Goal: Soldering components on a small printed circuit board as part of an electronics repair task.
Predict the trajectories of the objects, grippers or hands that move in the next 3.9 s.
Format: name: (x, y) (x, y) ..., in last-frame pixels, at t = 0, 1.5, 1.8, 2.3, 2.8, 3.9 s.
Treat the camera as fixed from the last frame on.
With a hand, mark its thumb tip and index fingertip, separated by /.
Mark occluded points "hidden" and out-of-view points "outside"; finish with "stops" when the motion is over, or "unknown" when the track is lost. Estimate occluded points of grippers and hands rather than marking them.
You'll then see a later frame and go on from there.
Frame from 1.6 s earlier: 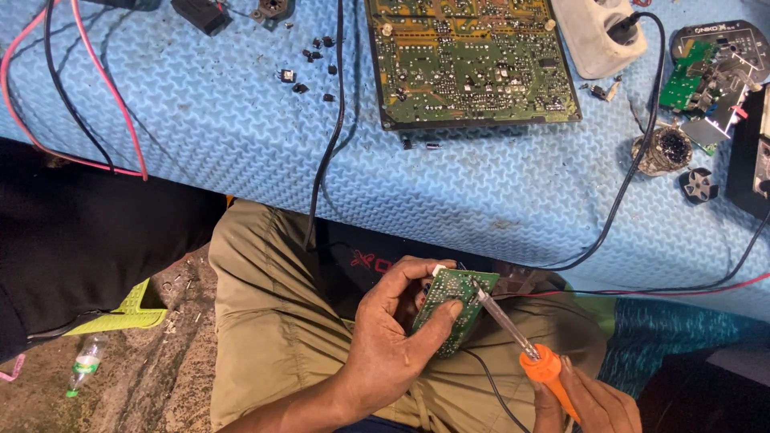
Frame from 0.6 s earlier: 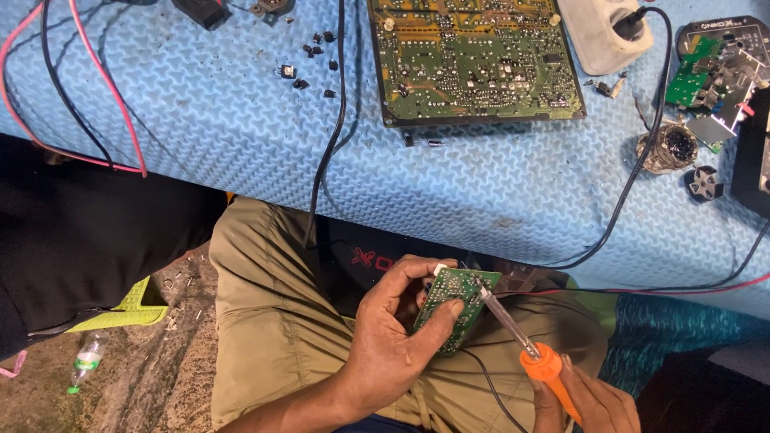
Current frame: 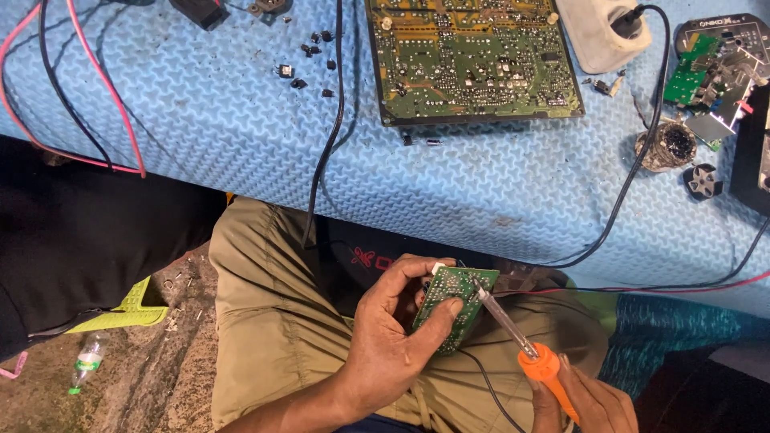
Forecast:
orange-handled soldering iron: (538, 361) (520, 361) stops
right hand: (541, 372)/(561, 364) (516, 370)/(540, 360) (518, 374)/(540, 359) (514, 373)/(535, 359) stops

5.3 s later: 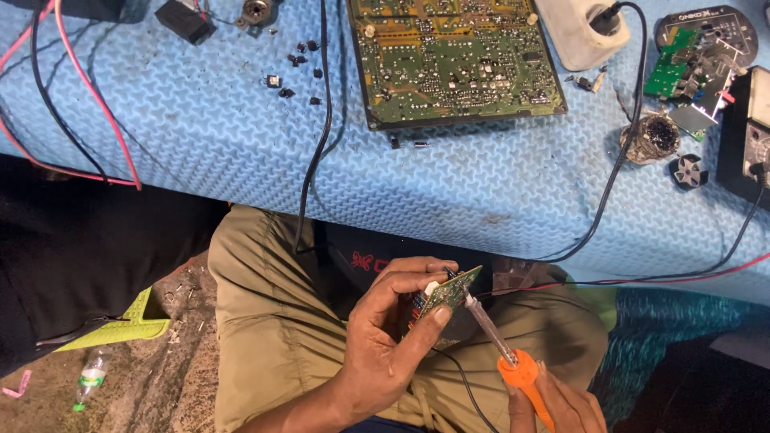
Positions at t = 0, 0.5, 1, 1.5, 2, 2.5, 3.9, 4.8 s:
small green circuit board: (448, 300) (442, 314) (443, 310) (442, 308) (437, 313) stops
left hand: (442, 308)/(443, 282) (425, 301)/(439, 281) (426, 307)/(434, 293) (427, 306)/(437, 287) (415, 296)/(427, 286) (413, 293)/(426, 276) (421, 300)/(429, 272) (425, 301)/(429, 269)

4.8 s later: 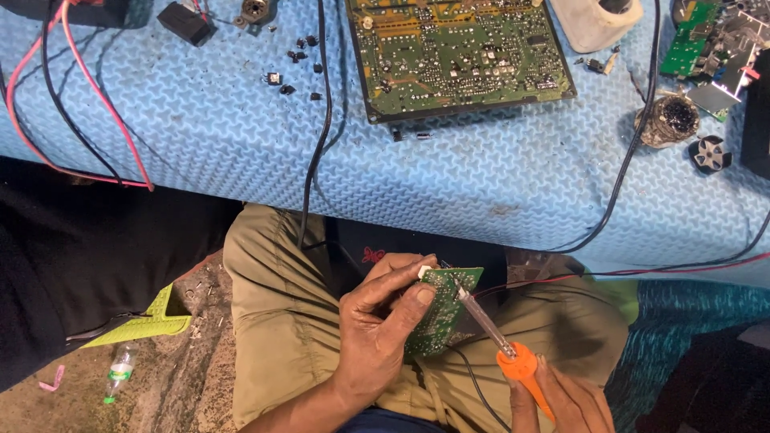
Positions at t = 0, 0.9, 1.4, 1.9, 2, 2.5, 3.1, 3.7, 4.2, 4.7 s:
orange-handled soldering iron: (516, 361) (517, 365) (517, 365) (516, 367) (516, 367) (515, 369) (520, 372) (542, 379) (558, 370) (548, 368)
left hand: (427, 294)/(431, 262) (427, 295)/(428, 265) (425, 293)/(426, 268) (424, 293)/(426, 267) (425, 294)/(426, 266) (420, 291)/(425, 272) (420, 287)/(429, 268) (427, 303)/(429, 282) (451, 358)/(454, 343) (418, 297)/(417, 275)
right hand: (519, 371)/(541, 366) (522, 380)/(542, 367) (520, 377)/(543, 370) (517, 377)/(543, 372) (516, 377)/(543, 373) (518, 381)/(542, 375) (524, 392)/(546, 374) (536, 387)/(545, 368) (546, 377)/(562, 357) (540, 377)/(551, 365)

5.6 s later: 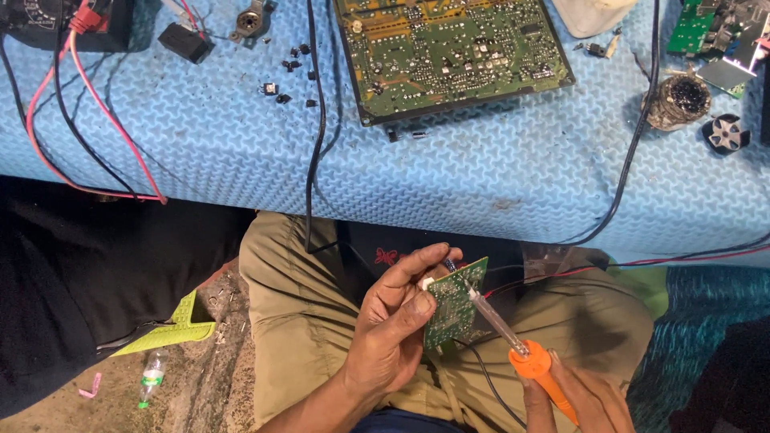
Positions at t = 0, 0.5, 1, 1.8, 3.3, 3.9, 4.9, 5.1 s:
orange-handled soldering iron: (529, 358) (525, 359) (526, 361) (532, 364) (527, 365) (530, 369) (533, 381) (533, 380)
left hand: (429, 298)/(442, 250) (429, 304)/(443, 254) (427, 306)/(440, 257) (433, 308)/(445, 253) (437, 311)/(444, 259) (435, 315)/(450, 264) (436, 324)/(448, 284) (435, 324)/(446, 284)
right hand: (532, 371)/(553, 360) (526, 372)/(551, 362) (532, 377)/(551, 361) (533, 382)/(553, 362) (530, 381)/(550, 360) (532, 386)/(553, 368) (536, 398)/(548, 373) (535, 398)/(550, 374)

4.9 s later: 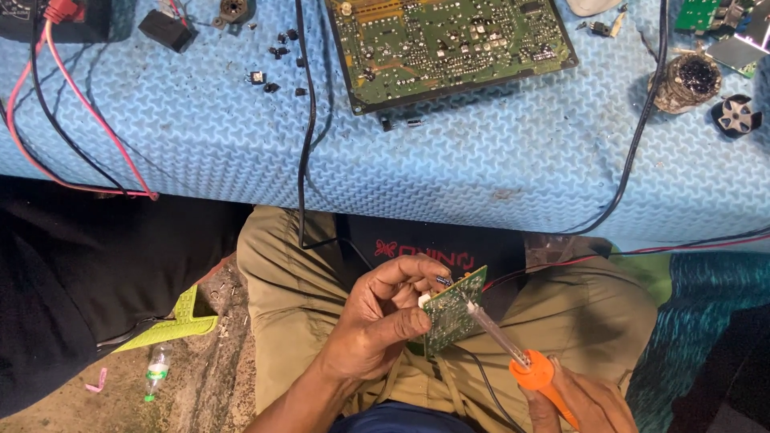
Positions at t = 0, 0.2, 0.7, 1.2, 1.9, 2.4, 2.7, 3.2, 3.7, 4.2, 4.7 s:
small green circuit board: (454, 310) (453, 311) (453, 306) (463, 303) (488, 307) (504, 322) (512, 328) (541, 341) (524, 330) (535, 245) (505, 150)
orange-handled soldering iron: (532, 369) (532, 368) (552, 372) (570, 369) (577, 368) (570, 379) (580, 367) (596, 377) (591, 369) (586, 281) (588, 251)
left hand: (430, 315)/(443, 274) (429, 315)/(441, 274) (425, 308)/(431, 264) (484, 354)/(468, 332) (506, 361)/(501, 343) (495, 334)/(498, 324) (493, 352)/(494, 339) (517, 377)/(519, 361) (500, 354)/(508, 345) (491, 260)/(495, 262) (462, 193)/(464, 184)
right hand: (535, 386)/(547, 361) (534, 386)/(549, 362) (548, 385)/(554, 363) (514, 385)/(523, 343) (504, 365)/(515, 348) (495, 366)/(509, 348) (494, 349)/(520, 316) (503, 360)/(548, 316) (515, 347)/(536, 310) (526, 274)/(526, 244) (571, 257)/(608, 225)

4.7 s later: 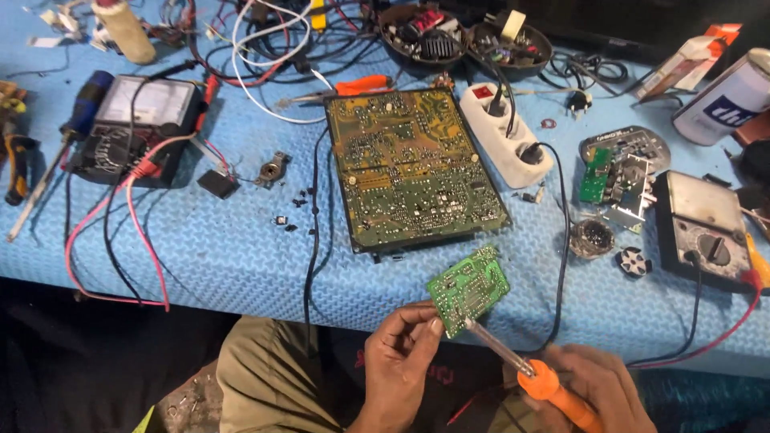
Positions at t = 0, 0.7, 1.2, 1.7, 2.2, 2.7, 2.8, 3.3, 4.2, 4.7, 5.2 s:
orange-handled soldering iron: (538, 380) (575, 366) (557, 342) (551, 339) (559, 337) (549, 332) (548, 334) (549, 345) (559, 351) (559, 352) (565, 348)
right hand: (526, 385)/(550, 358) (595, 372)/(591, 354) (584, 346)/(572, 327) (580, 347)/(566, 319) (585, 366)/(568, 318) (569, 353)/(555, 311) (567, 353)/(554, 311) (567, 359)/(557, 328) (581, 369)/(571, 334) (582, 368)/(566, 339) (589, 365)/(577, 329)

